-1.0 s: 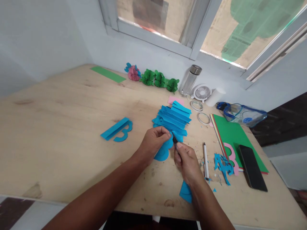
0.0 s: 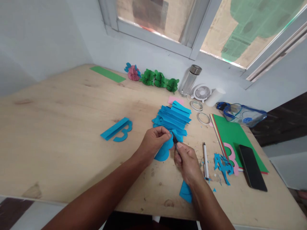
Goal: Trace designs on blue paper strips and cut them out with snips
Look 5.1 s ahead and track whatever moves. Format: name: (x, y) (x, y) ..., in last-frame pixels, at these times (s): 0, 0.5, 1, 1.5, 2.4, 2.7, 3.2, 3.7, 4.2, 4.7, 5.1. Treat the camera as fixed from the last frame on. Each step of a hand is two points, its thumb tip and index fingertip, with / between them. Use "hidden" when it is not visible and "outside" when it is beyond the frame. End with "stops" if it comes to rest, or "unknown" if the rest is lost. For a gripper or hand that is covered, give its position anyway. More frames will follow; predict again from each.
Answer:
folded blue paper strip with scalloped edge: (165, 148) (167, 146) (170, 146) (170, 146) (176, 140) (176, 139) (166, 125) (168, 128) stops
black thread snips: (176, 142) (179, 140) (181, 141) (180, 143) (188, 140) (192, 138) (181, 141) (176, 143) stops
left hand: (173, 135)/(169, 139) (173, 133)/(170, 137) (174, 134)/(171, 137) (174, 134)/(169, 137) (175, 133)/(170, 134) (181, 142)/(175, 144) (170, 126)/(166, 129) (171, 128)/(168, 127) (171, 129)/(168, 129) stops
right hand: (177, 142)/(179, 157) (182, 140)/(174, 147) (174, 145)/(176, 150) (172, 146)/(173, 150) (180, 143)/(182, 148) (184, 140)/(185, 144) (184, 140)/(175, 147) (179, 140)/(170, 148) stops

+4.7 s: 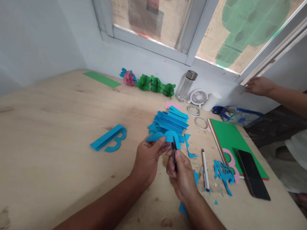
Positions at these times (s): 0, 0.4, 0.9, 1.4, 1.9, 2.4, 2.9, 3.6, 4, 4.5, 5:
folded blue paper strip with scalloped edge: (165, 137) (166, 137) (167, 137) (167, 137) (165, 136) (165, 136) (165, 136) (162, 134) (167, 136) (178, 145) (171, 136)
black thread snips: (174, 152) (174, 153) (175, 153) (175, 152) (174, 152) (173, 151) (173, 147) (170, 148) (188, 146) (195, 146) (182, 148)
left hand: (169, 138)/(165, 137) (169, 138)/(164, 137) (170, 138)/(165, 138) (170, 139)/(165, 138) (168, 137)/(165, 137) (168, 138)/(165, 137) (168, 136)/(165, 136) (166, 134)/(160, 134) (171, 139)/(165, 139) (178, 146)/(171, 145) (171, 140)/(164, 141)
right hand: (176, 149)/(168, 157) (177, 149)/(169, 156) (178, 150)/(169, 157) (178, 150)/(169, 156) (176, 149)/(167, 157) (176, 149)/(168, 157) (176, 149)/(168, 158) (174, 150)/(166, 158) (181, 149)/(178, 147) (185, 149)/(188, 156) (185, 147)/(174, 154)

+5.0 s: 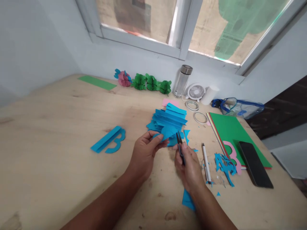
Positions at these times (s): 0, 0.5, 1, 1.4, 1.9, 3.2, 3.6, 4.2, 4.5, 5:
folded blue paper strip with scalloped edge: (168, 132) (167, 133) (167, 134) (166, 134) (166, 133) (166, 134) (166, 134) (165, 136) stops
black thread snips: (180, 144) (171, 146) (170, 146) stops
right hand: (183, 142)/(173, 150) (173, 145)/(166, 155) (172, 146)/(167, 155) (171, 146)/(166, 155) (171, 146)/(166, 155) (171, 146)/(167, 155) (171, 146)/(166, 157) stops

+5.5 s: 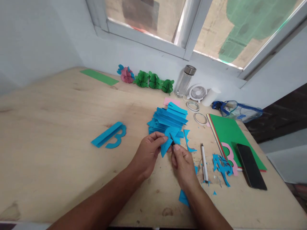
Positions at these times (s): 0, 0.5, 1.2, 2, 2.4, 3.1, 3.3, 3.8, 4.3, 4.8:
right hand: (175, 144)/(173, 159) (174, 144)/(166, 156) (173, 144)/(168, 157) (174, 145)/(176, 161) stops

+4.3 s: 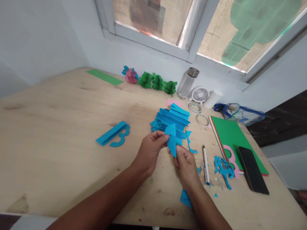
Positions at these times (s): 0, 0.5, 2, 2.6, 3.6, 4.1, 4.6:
right hand: (176, 145)/(178, 161) (177, 145)/(178, 160) (177, 145)/(172, 157) stops

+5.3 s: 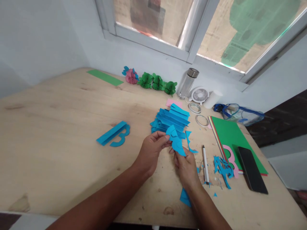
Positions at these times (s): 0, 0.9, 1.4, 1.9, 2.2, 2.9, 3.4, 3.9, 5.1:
right hand: (175, 146)/(173, 156) (177, 144)/(179, 161) (179, 145)/(179, 160) (177, 146)/(179, 160) (177, 146)/(172, 157) (177, 147)/(179, 160) (175, 148)/(180, 160) (176, 147)/(173, 155) (176, 146)/(171, 155)

